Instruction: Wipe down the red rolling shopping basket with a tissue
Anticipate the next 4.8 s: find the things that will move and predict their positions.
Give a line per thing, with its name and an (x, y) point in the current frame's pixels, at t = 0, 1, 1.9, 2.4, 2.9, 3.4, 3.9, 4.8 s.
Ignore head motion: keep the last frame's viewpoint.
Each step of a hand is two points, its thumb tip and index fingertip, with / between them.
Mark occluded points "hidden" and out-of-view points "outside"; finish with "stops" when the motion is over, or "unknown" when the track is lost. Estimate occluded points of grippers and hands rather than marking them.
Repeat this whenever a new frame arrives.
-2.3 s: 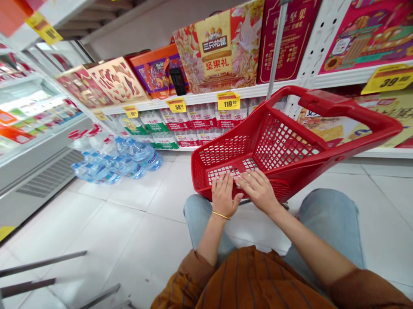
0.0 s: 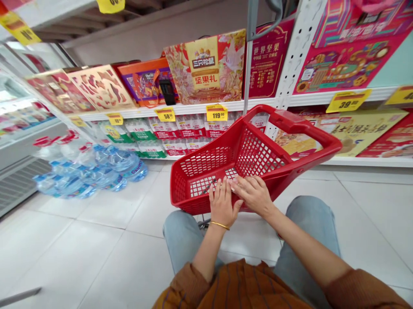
red rolling shopping basket: (235, 164) (232, 166) (232, 166) (232, 167) (231, 166) (231, 167) (230, 167) (229, 170)
crumpled white tissue: hidden hidden hidden hidden hidden hidden (272, 175) (279, 181)
left hand: (239, 200)/(229, 180) (233, 201)/(230, 185) (233, 201)/(231, 185) (232, 202)/(229, 186) (226, 202)/(223, 187) (252, 196)/(247, 177) (251, 196)/(247, 177) (243, 197)/(241, 180)
right hand: (238, 190)/(229, 183) (252, 188)/(244, 183) (264, 183)/(254, 177) (244, 189)/(235, 185) (261, 184)/(251, 179) (260, 184)/(252, 178) (277, 179)/(268, 172) (277, 177)/(274, 167)

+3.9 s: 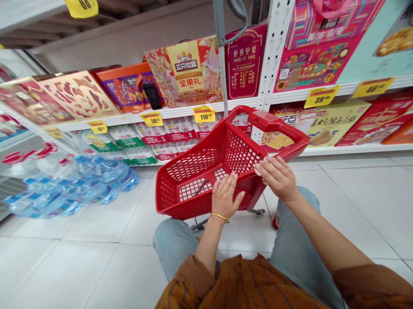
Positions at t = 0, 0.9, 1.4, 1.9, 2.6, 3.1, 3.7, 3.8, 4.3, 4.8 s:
red rolling shopping basket: (219, 166) (219, 169) (219, 168) (220, 167) (230, 165) (237, 169) (240, 171) (239, 171) (240, 170) (244, 169)
crumpled white tissue: (259, 170) (265, 175) (262, 163) (263, 169) (257, 181) (272, 180) (253, 176) (252, 175) (254, 171) (246, 173)
left hand: (242, 192)/(237, 174) (234, 193)/(231, 177) (264, 184)/(255, 161) (262, 186)/(253, 162) (253, 185)/(269, 172) (252, 176)/(268, 174) (247, 174)/(263, 171) stops
right hand: (264, 173)/(255, 167) (264, 171)/(260, 162) (262, 169)/(261, 158) (258, 174)/(265, 167) (249, 187)/(264, 177) (271, 179)/(281, 170) (247, 178)/(258, 167) (248, 177)/(255, 167) (249, 177)/(253, 167) (241, 179)/(243, 170)

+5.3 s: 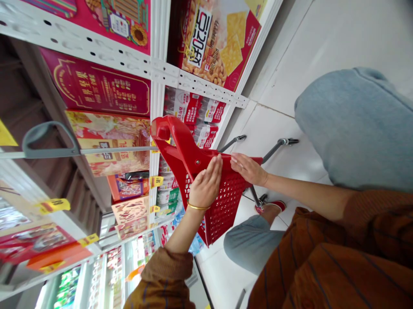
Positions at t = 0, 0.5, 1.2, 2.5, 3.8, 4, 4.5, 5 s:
red rolling shopping basket: (208, 180) (210, 177) (209, 176) (207, 171) stops
crumpled white tissue: (234, 160) hidden hidden hidden (247, 157) (243, 155) hidden hidden
left hand: (216, 177)/(223, 160) (228, 172)/(229, 156) (230, 168)/(228, 152) (240, 167)/(230, 151) (244, 169)/(236, 154) (245, 167)/(238, 152) (247, 167)/(239, 153) (242, 165)/(238, 153)
right hand: (237, 168)/(230, 164) (236, 168)/(233, 157) (232, 165)/(231, 151) (240, 164)/(235, 154) (248, 164)/(244, 154) (246, 162)/(244, 152) (248, 164)/(246, 154) (245, 163)/(242, 153)

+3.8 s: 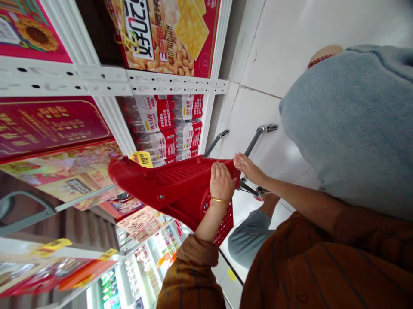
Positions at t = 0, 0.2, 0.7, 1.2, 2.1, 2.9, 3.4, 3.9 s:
left hand: (235, 178)/(223, 163) (235, 175)/(225, 160) (237, 175)/(226, 161) (232, 175)/(225, 160) (218, 178)/(208, 163) (202, 183)/(188, 170) (204, 185)/(190, 171) (196, 191)/(185, 175)
right hand: (240, 167)/(233, 159) (236, 167)/(231, 158) (239, 167)/(235, 158) (235, 169)/(229, 160) (223, 172)/(218, 162) (218, 174)/(211, 164) (206, 180)/(196, 170) (201, 182)/(191, 170)

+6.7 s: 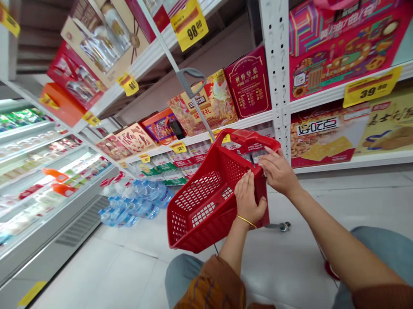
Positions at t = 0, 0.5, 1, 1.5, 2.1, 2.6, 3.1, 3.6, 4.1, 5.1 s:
red rolling shopping basket: (218, 189) (216, 194) (211, 200) (208, 202) (206, 202) (205, 202) (207, 204) (202, 211) (206, 207) (207, 207)
crumpled white tissue: (265, 169) (267, 179) (259, 193) (254, 192) (258, 193) (257, 197) (247, 211) (239, 214) (247, 211) (254, 208)
left hand: (262, 199)/(253, 174) (262, 207)/(254, 182) (258, 216)/(251, 191) (254, 218)/(250, 193) (252, 224)/(250, 198) (250, 225)/(247, 201) (236, 233)/(236, 212) (233, 247)/(228, 212) (244, 243)/(240, 212) (252, 248)/(240, 213)
right hand: (263, 167)/(257, 164) (266, 176)/(259, 171) (261, 184)/(252, 177) (260, 198)/(246, 195) (260, 199)/(253, 198) (259, 202)/(254, 198) (249, 221)/(239, 213) (236, 232)/(227, 218) (252, 223)/(239, 219) (257, 223)/(245, 219)

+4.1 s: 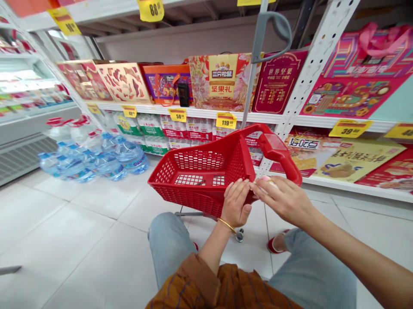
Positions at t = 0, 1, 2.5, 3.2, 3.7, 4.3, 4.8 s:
red rolling shopping basket: (218, 173) (219, 174) (231, 170) (232, 170) (229, 170) (224, 170) (224, 175)
crumpled white tissue: (262, 183) (267, 183) (260, 187) (279, 199) (272, 197) (277, 197) (260, 207)
left hand: (251, 207)/(251, 184) (256, 211)/(251, 185) (250, 209)/(254, 181) (258, 211)/(257, 184) (249, 212)/(252, 185) (246, 207)/(248, 182) (250, 225)/(254, 193)
right hand: (265, 193)/(252, 188) (265, 195)/(257, 189) (260, 198)/(250, 190) (289, 211)/(271, 201) (269, 206)/(256, 202) (280, 201)/(268, 195) (262, 218)/(251, 209)

